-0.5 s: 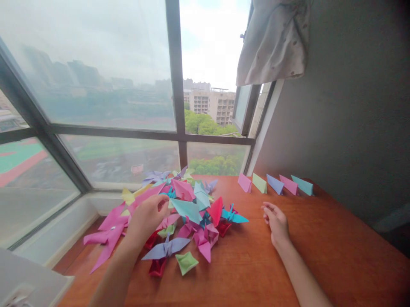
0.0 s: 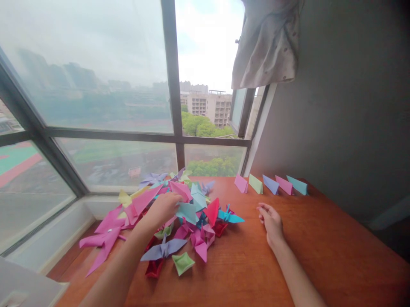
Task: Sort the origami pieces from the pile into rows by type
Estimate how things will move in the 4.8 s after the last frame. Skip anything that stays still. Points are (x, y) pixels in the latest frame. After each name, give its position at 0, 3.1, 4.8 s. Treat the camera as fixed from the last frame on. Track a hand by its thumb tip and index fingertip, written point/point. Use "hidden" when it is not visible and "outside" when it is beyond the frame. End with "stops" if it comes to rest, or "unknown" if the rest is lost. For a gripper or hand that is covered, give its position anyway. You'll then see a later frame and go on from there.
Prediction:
light blue paper airplane: (188, 212) (297, 183) (297, 183)
left hand: (178, 206)/(182, 208) (234, 239)/(240, 244) (142, 203)/(144, 202)
right hand: (258, 207)/(260, 205) (291, 189)/(291, 190) (246, 200)/(244, 200)

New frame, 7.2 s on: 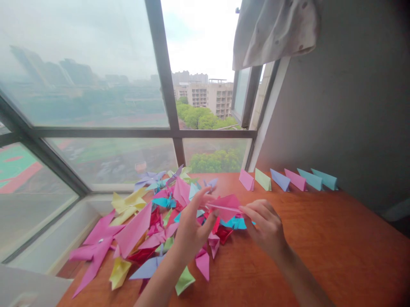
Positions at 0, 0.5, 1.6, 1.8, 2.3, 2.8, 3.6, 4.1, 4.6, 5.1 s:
pink paper airplane: (225, 206) (223, 207) (256, 178) stops
pink paper airplane: (134, 230) (134, 230) (134, 230) (134, 230) (134, 230) (143, 224) (173, 212) (228, 226) (244, 229) (286, 184)
left hand: (215, 210)/(212, 189) (202, 206)/(208, 203) (211, 212)/(218, 207) (210, 213)/(217, 207) (212, 213)/(219, 207) (147, 220)/(149, 211) (162, 228)/(166, 217) (233, 257)/(235, 233) (219, 227)/(223, 220) (213, 225)/(216, 221)
right hand: (246, 216)/(238, 211) (245, 213)/(242, 213) (261, 183)/(261, 183) (260, 185)/(260, 185) (264, 192)/(262, 192) (260, 202)/(257, 201) (252, 217)/(247, 213) (236, 249)/(230, 232) (265, 230)/(253, 221) (297, 196)/(297, 199)

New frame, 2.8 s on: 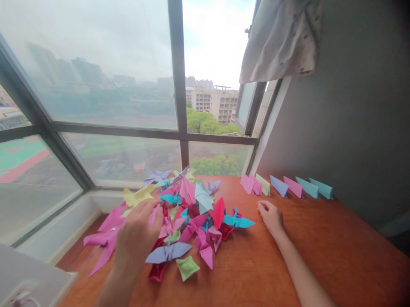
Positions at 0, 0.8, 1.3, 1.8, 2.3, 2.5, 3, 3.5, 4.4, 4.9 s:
pink paper airplane: (154, 215) (182, 205) (232, 220) (246, 224) (285, 188) (285, 177) (272, 183) stops
pink paper airplane: (188, 190) (188, 190) (188, 190) (188, 190) (188, 190) (188, 190) (188, 190) (188, 190) (192, 191) (192, 178)
left hand: (160, 210)/(161, 203) (175, 217)/(177, 208) (237, 245)/(238, 225) (224, 221)/(227, 215) (218, 218)/(221, 215) (220, 222)/(225, 218) (222, 228)/(228, 223) (220, 225)/(226, 220) (189, 189)/(189, 194) (190, 189)/(191, 181)
right hand: (260, 204)/(257, 204) (253, 215)/(248, 211) (238, 240)/(234, 225) (265, 225)/(254, 218) (294, 199)/(294, 202) (292, 186)/(292, 189) (276, 189)/(276, 192) (278, 194)/(276, 196) (257, 208)/(254, 212) (256, 206)/(251, 206)

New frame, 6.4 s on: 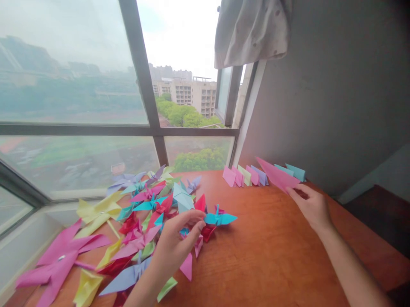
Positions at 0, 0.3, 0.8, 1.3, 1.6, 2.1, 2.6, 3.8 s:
pink paper airplane: (278, 176) (274, 169) (268, 174) stops
light blue paper airplane: (183, 199) (183, 199) (183, 199) (183, 199) (183, 199) (183, 199) (182, 202) (225, 247)
left hand: (203, 222)/(206, 219) (201, 226)/(206, 221) (205, 229)/(210, 224) (203, 229)/(210, 224) (197, 224)/(202, 221) (181, 221)/(185, 218) (177, 236)/(184, 230) (194, 247)/(198, 236)
right hand: (288, 189)/(287, 190) (280, 176)/(280, 178) (273, 181)/(273, 182) (277, 185)/(276, 185) (261, 193)/(259, 194) (249, 204)/(245, 205) (188, 212)/(190, 201) (245, 235)/(243, 243)

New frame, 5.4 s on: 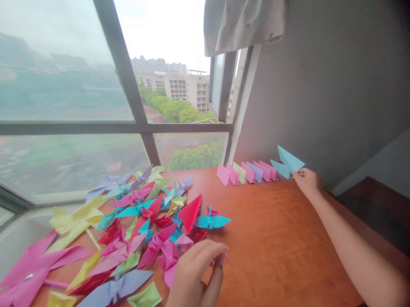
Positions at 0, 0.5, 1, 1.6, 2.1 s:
light blue paper airplane: (290, 160) (276, 167) (281, 170) stops
red paper airplane: (191, 213) (191, 213) (191, 213) (189, 218) (196, 201)
left hand: (219, 258)/(230, 256) (219, 263)/(233, 264) (220, 264)/(235, 261) (198, 273)/(209, 267) (183, 272)/(193, 264)
right hand: (294, 173)/(294, 176) (284, 177)/(284, 177) (284, 178)/(282, 179) (186, 219)/(187, 210) (207, 207)/(200, 196)

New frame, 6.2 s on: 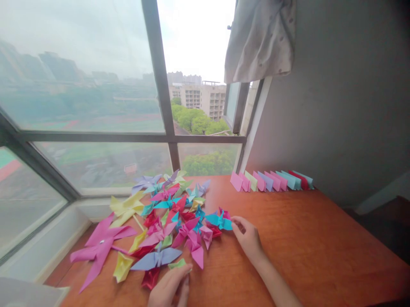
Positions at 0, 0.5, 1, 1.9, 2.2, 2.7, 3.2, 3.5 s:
bright blue paper crane: (220, 221) (226, 221) (244, 250) (244, 267) (237, 259) (243, 260) (249, 201) (247, 197)
right hand: (233, 224)/(230, 221) (239, 220)/(236, 219) (262, 249)/(257, 245) (264, 257)/(260, 251) (262, 274)/(259, 268) (249, 272)/(246, 278) (253, 206)/(252, 210) (251, 202)/(250, 205)

